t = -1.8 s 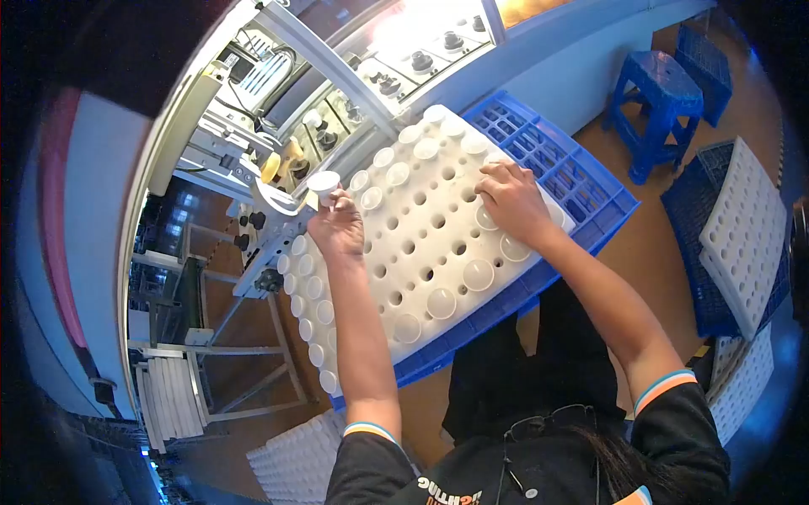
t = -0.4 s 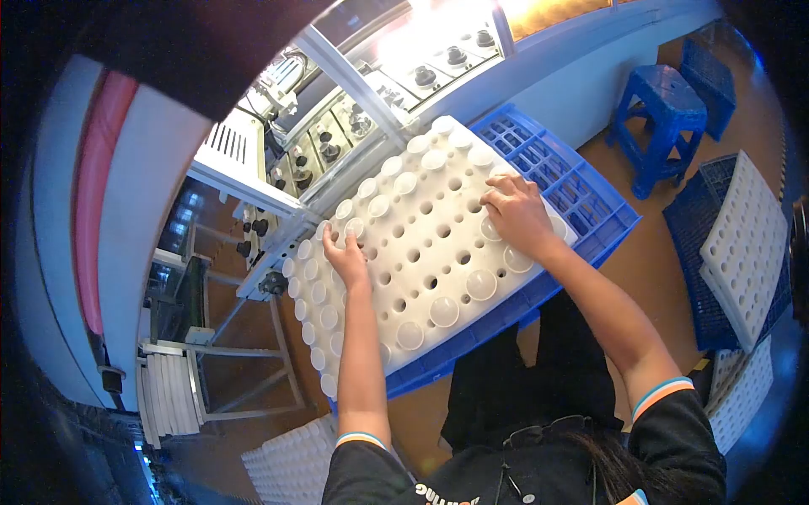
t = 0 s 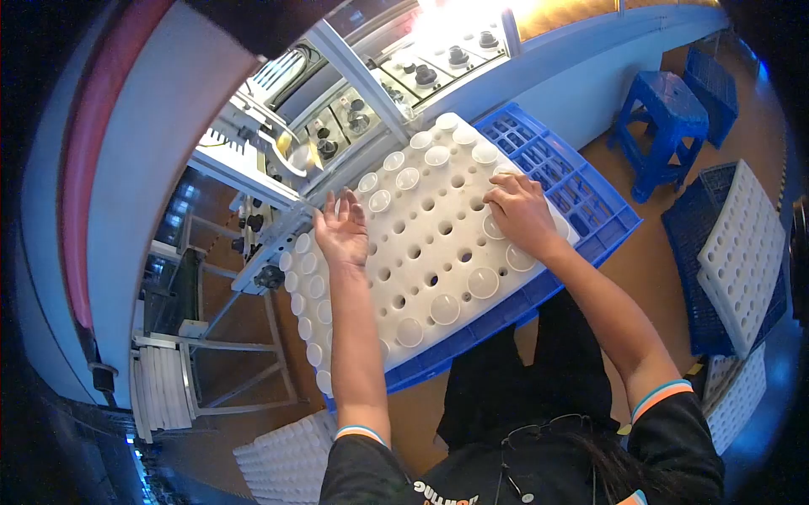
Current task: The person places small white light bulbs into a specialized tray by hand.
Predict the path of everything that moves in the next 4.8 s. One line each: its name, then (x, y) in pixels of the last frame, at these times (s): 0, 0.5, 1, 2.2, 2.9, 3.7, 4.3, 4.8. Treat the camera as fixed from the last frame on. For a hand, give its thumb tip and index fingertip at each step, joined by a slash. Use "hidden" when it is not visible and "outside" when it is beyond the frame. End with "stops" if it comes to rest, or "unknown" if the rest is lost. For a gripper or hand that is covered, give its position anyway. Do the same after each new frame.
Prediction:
small white light bulb: hidden (322, 210) (370, 241) (363, 246) stops
left hand: (314, 207)/(332, 192) (303, 207)/(323, 192) (368, 234)/(369, 227) (403, 241)/(402, 231) (404, 246)/(403, 232) (406, 242)/(404, 230) (325, 207)/(335, 197) (300, 196)/(319, 182)

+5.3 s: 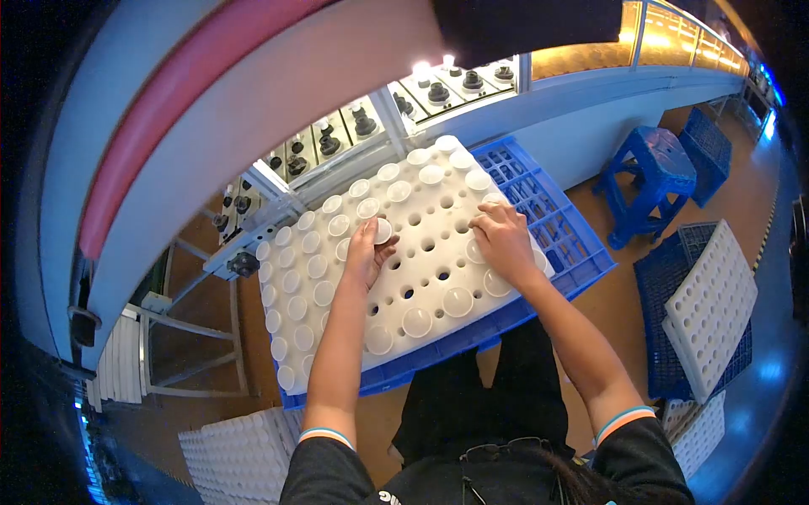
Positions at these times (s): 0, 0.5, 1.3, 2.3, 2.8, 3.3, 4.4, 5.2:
small white light bulb: hidden hidden hidden hidden hidden hidden (409, 210) (445, 196)
left hand: (372, 218)/(383, 218) (373, 226)/(363, 207) (303, 195)/(321, 185) (415, 205)/(413, 197) (411, 224)/(402, 203) (355, 208)/(366, 199) (404, 194)/(415, 192) (445, 208)/(430, 183)

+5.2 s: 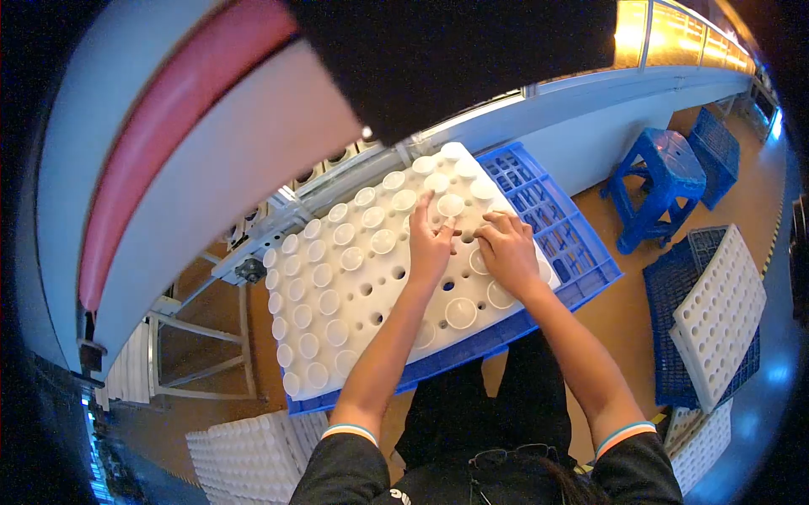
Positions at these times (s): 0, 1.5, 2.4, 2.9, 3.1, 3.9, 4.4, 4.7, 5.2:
small white light bulb: hidden hidden hidden hidden (330, 195) (396, 270) stops
left hand: (449, 219)/(434, 193) (353, 279)/(363, 270) (385, 284)/(362, 253) (295, 234)/(315, 213) (294, 207)/(318, 190) (401, 267)/(399, 258) (407, 282)/(391, 246) (380, 254)/(370, 234) (291, 206)/(313, 187)

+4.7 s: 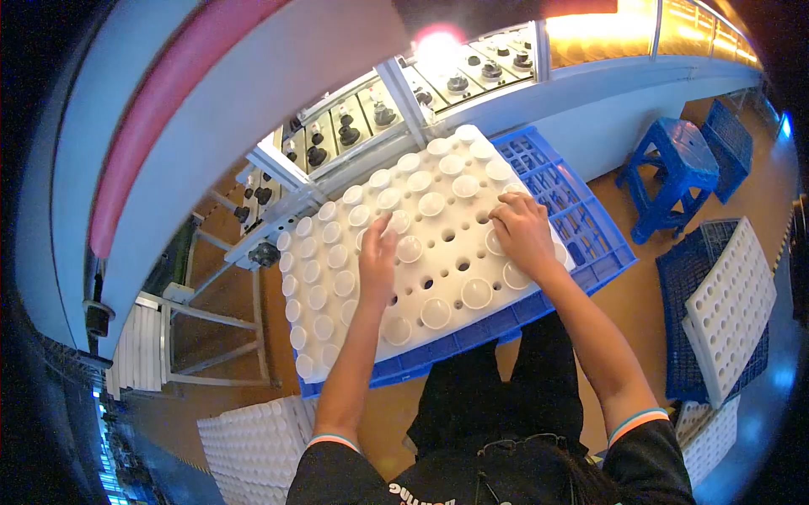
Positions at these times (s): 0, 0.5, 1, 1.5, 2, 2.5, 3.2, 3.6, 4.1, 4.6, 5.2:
small white light bulb: hidden (327, 170) (417, 216) (441, 223) (446, 230) stops
left hand: (396, 233)/(386, 214) (306, 185)/(328, 166) (408, 208)/(420, 199) (437, 219)/(441, 211) (446, 239)/(437, 212) (464, 266)/(440, 227) (462, 267)/(439, 228) (458, 268)/(440, 230) (459, 269)/(440, 229) (377, 224)/(382, 209) (347, 189)/(360, 183)

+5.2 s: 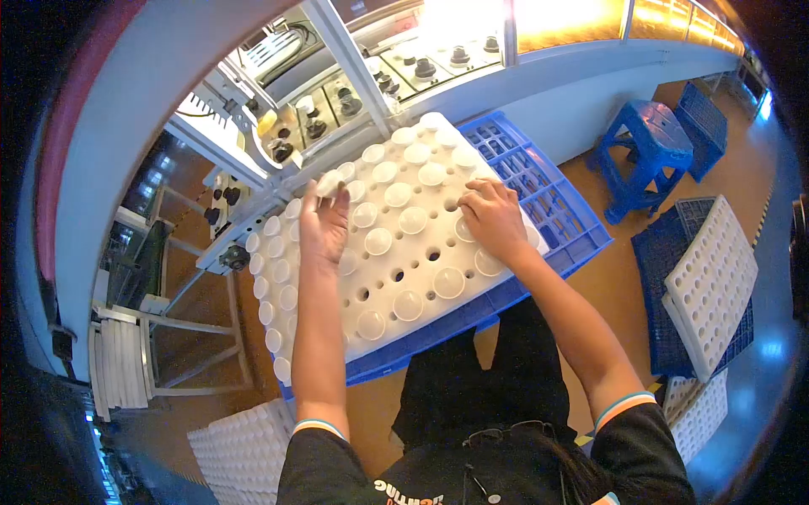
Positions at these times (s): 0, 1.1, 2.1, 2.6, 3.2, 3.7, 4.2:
small white light bulb: (330, 186) (447, 200) (447, 199) (447, 199) (447, 199) (447, 199) hidden
small white light bulb: hidden hidden (301, 175) (311, 259) (357, 292) stops
left hand: (311, 184)/(324, 177) (447, 213)/(435, 190) (277, 185)/(295, 168) (296, 254)/(305, 241) (355, 289)/(352, 271) (289, 210)/(303, 196) (324, 225)/(334, 217)
right hand: (465, 207)/(466, 205) (474, 209)/(467, 177) (472, 210)/(457, 196) (468, 208)/(456, 193) (469, 205)/(459, 192) stops

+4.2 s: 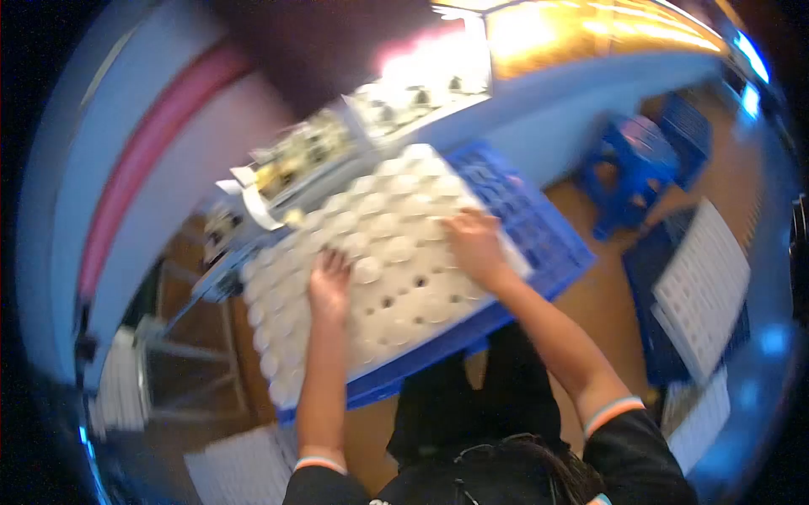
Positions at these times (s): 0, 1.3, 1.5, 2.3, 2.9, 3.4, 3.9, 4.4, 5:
small white light bulb: hidden hidden hidden (325, 240) (370, 206) (383, 292) (378, 299) (379, 298) hidden
small white light bulb: hidden hidden hidden hidden hidden hidden hidden (289, 207) (411, 272)
white foam tray with holes: (702, 288) (703, 285) (706, 284) (707, 286) (664, 202) (596, 234) (599, 232) (597, 231) (650, 196)
left hand: (316, 255)/(326, 247) (411, 298)/(405, 279) (365, 270)/(365, 258) (320, 264)/(329, 255) (367, 223)/(366, 204) (388, 308)/(375, 290) (378, 321)/(370, 299) (266, 224)/(294, 204) (413, 263)/(423, 262)
right hand: (454, 233)/(447, 220) (675, 335)/(687, 318) (687, 327)/(697, 316) (699, 348)/(694, 345) (658, 338)/(648, 315) (626, 329)/(615, 312) (625, 326)/(613, 309) (625, 326)/(613, 310) (681, 350)/(670, 331)

